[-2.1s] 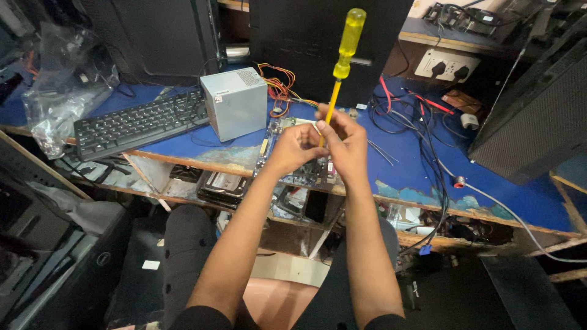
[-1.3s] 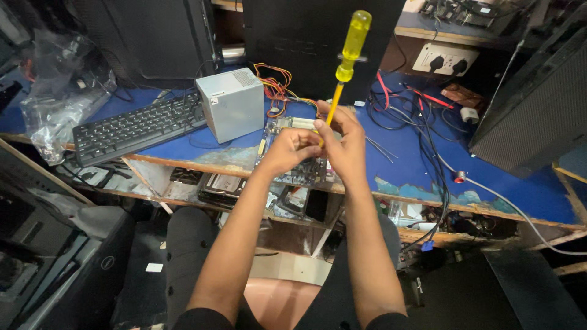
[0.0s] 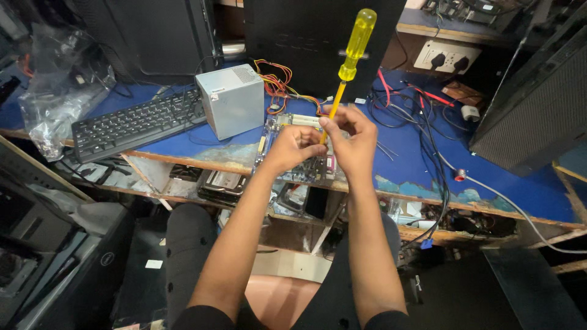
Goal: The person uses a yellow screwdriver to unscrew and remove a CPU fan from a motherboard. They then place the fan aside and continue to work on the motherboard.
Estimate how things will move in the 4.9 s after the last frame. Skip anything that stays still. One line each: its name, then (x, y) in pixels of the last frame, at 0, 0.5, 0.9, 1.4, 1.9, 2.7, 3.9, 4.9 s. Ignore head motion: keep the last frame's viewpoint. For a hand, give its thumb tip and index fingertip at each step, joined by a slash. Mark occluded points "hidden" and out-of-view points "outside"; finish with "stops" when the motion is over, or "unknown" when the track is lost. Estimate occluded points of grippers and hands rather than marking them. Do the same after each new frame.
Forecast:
yellow screwdriver: (343, 85) (337, 84) (343, 86) (333, 83) (335, 80) (349, 88) (330, 82) (330, 80)

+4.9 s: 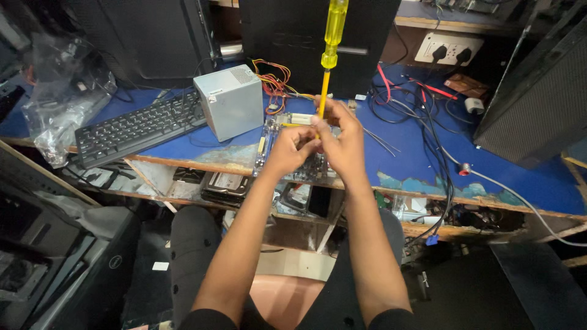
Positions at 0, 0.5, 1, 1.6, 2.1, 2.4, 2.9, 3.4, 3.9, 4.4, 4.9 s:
yellow screwdriver: (327, 75) (331, 75) (335, 75) (327, 80) (333, 81) (331, 76) (330, 79) (329, 81) (332, 83) (341, 81) (335, 78)
left hand: (322, 143)/(325, 138) (321, 141)/(324, 137) (322, 141)/(325, 137) (321, 146)/(319, 136) (324, 145)/(313, 139) (317, 144)/(323, 126) (319, 144)/(321, 129) (322, 145)/(322, 134) (324, 148)/(320, 135) (321, 146)/(321, 139) (324, 147)/(316, 134)

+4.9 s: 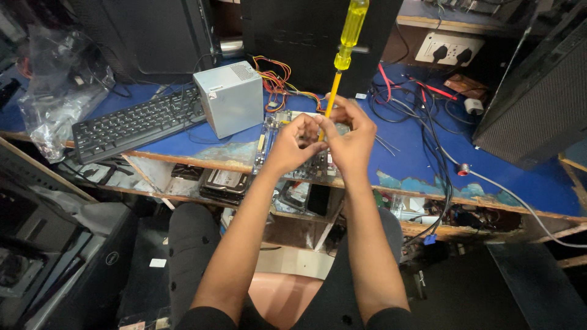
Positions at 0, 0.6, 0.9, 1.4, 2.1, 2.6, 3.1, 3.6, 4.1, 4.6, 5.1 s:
yellow screwdriver: (338, 76) (324, 72) (333, 79) (332, 74) (325, 75) (335, 72) (320, 74) (335, 72) (339, 70) (342, 69) (351, 64)
left hand: (326, 146)/(318, 132) (323, 143)/(322, 133) (325, 143)/(321, 135) (319, 138)/(323, 128) (321, 143)/(322, 125) (323, 140)/(324, 129) (313, 128)/(318, 117) (313, 129)/(320, 118) (314, 141)/(314, 124) (321, 143)/(318, 135) (285, 134)/(282, 128)
right hand: (320, 119)/(329, 97) (325, 117)/(324, 100) (318, 119)/(322, 104) (315, 123)/(320, 102) (320, 120)/(320, 102) (323, 117)/(323, 101) (321, 118)/(323, 107) (327, 116)/(328, 104) (327, 115)/(331, 104) (330, 113)/(336, 103) (337, 110)/(340, 99)

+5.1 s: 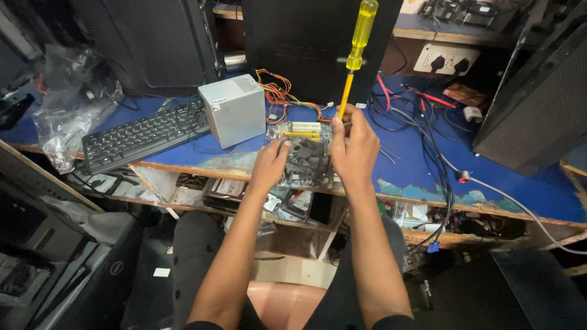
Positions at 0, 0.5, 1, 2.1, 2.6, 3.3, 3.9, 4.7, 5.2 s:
yellow screwdriver: (350, 77) (348, 79) (349, 78) (380, 75) (353, 82) (332, 91) (335, 90) (340, 89) (347, 94)
motherboard with black CPU fan: (299, 157) (306, 155) (313, 156) (297, 160) stops
left hand: (288, 144)/(286, 138) (305, 148)/(300, 137) (327, 165)/(315, 142) (325, 164)/(302, 150) (306, 127)/(313, 121) (318, 133)/(325, 144) (324, 147)/(323, 153) (329, 153)/(329, 152) (329, 154)/(327, 150)
right hand: (337, 120)/(340, 110) (339, 121)/(343, 112) (347, 118)/(353, 108) (358, 114)/(367, 102) (334, 123)/(338, 112) (321, 129)/(331, 122) (322, 128)/(331, 120) (325, 125)/(326, 114) (319, 126)/(328, 112)

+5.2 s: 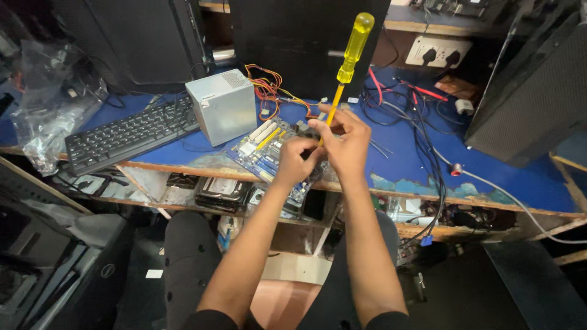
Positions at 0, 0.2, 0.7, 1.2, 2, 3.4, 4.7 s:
right hand: (312, 122)/(321, 107) (317, 119)/(323, 107) stops

